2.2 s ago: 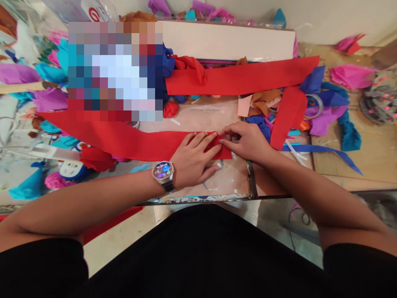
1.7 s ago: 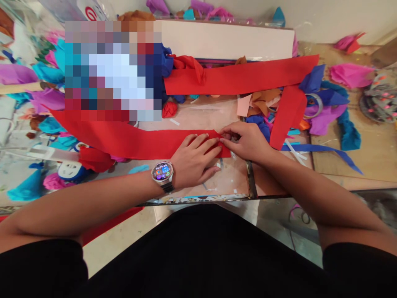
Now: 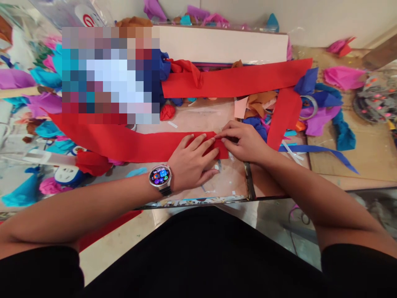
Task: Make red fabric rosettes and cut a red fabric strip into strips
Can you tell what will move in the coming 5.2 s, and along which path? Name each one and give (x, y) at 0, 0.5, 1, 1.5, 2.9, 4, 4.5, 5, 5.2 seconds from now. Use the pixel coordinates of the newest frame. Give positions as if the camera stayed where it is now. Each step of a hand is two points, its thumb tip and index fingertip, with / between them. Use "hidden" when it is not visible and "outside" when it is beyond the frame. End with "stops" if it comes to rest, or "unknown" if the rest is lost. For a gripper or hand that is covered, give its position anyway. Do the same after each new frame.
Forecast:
left hand: (217, 170)/(218, 151) (218, 170)/(220, 146) (219, 169)/(218, 143) (219, 169)/(217, 143) (217, 169)/(218, 148) (219, 168)/(219, 145) stops
right hand: (223, 139)/(214, 139) (222, 139)/(213, 133) (228, 137)/(215, 139) (233, 137)/(224, 144) (231, 137)/(217, 142) (234, 137)/(226, 144) (234, 137)/(228, 146) (232, 136)/(220, 139) (230, 138)/(217, 139)

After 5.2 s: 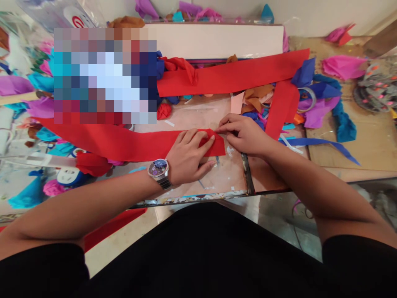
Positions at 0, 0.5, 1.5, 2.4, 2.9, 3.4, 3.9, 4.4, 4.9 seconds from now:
left hand: (215, 163)/(216, 139) (215, 163)/(215, 139) (215, 163)/(215, 140) (215, 163)/(215, 141) (215, 163)/(215, 141) (214, 163)/(216, 140) (214, 162)/(216, 140) (214, 162)/(214, 145) (214, 165)/(213, 147)
right hand: (227, 134)/(214, 135) (227, 137)/(213, 132) (218, 138)/(211, 132) (218, 139)/(211, 131) (219, 136)/(210, 129) (221, 135)/(210, 135) (217, 136)/(208, 135) (217, 138)/(207, 137) (215, 140)/(207, 134)

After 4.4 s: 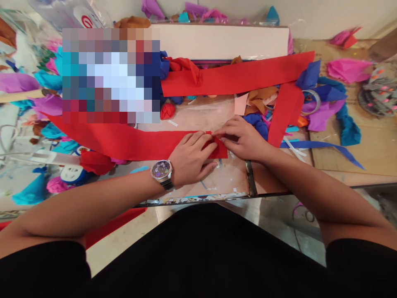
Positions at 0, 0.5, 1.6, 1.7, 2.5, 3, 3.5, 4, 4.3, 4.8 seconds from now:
left hand: (217, 163)/(217, 146) (217, 166)/(216, 147) (217, 166)/(216, 148) (217, 166)/(216, 147) (216, 165)/(217, 145) (216, 165)/(216, 146) (217, 163)/(216, 138) (216, 164)/(217, 140) (216, 163)/(217, 138) (218, 161)/(213, 126)
right hand: (220, 139)/(210, 138) (218, 141)/(210, 135) (219, 141)/(212, 141) (219, 141)/(212, 141) (218, 142)/(211, 139) (217, 143)/(212, 140) (219, 141)/(211, 141) (231, 140)/(227, 151) (231, 140)/(219, 145) (231, 139)/(221, 143)

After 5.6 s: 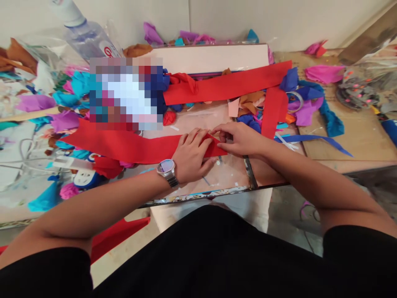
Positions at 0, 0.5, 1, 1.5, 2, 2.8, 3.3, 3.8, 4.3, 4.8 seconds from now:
long red fabric strip: (142, 150) (139, 149) (116, 156) (118, 146) (118, 139) (120, 141) (119, 140) (127, 144) (123, 146) (123, 146)
left hand: (217, 159)/(214, 139) (213, 145)/(213, 124) (204, 136)/(200, 137) (197, 121)/(192, 127) (193, 125)/(189, 129) (179, 136)/(185, 131) (171, 132)/(178, 128) (190, 137)/(189, 139) (188, 131)/(188, 137) (188, 132)/(187, 138)
right hand: (219, 145)/(211, 136) (220, 144)/(208, 132) (202, 139)/(199, 126) (200, 126)/(200, 115) (196, 124)/(191, 116) (202, 116)/(196, 108) (197, 125)/(196, 117) (198, 138)/(189, 127) (196, 138)/(188, 127) (195, 139)/(189, 134)

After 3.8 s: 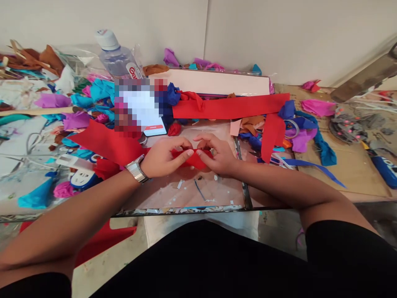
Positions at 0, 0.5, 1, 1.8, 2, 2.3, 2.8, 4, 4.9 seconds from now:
left hand: (192, 151)/(190, 152) (191, 145)/(190, 150) (190, 145)/(189, 151) (193, 150)/(193, 151) (193, 147)/(193, 151) (191, 143)/(193, 149) (182, 140)/(179, 148) (191, 151)/(190, 154) (191, 152)/(191, 154)
right hand: (199, 153)/(193, 142) (197, 152)/(191, 141) (197, 154)/(192, 148) (196, 151)/(192, 150) (197, 151)/(193, 149) (197, 151)/(194, 145) (205, 135)/(207, 129) (199, 156)/(193, 153) (196, 153)/(193, 152)

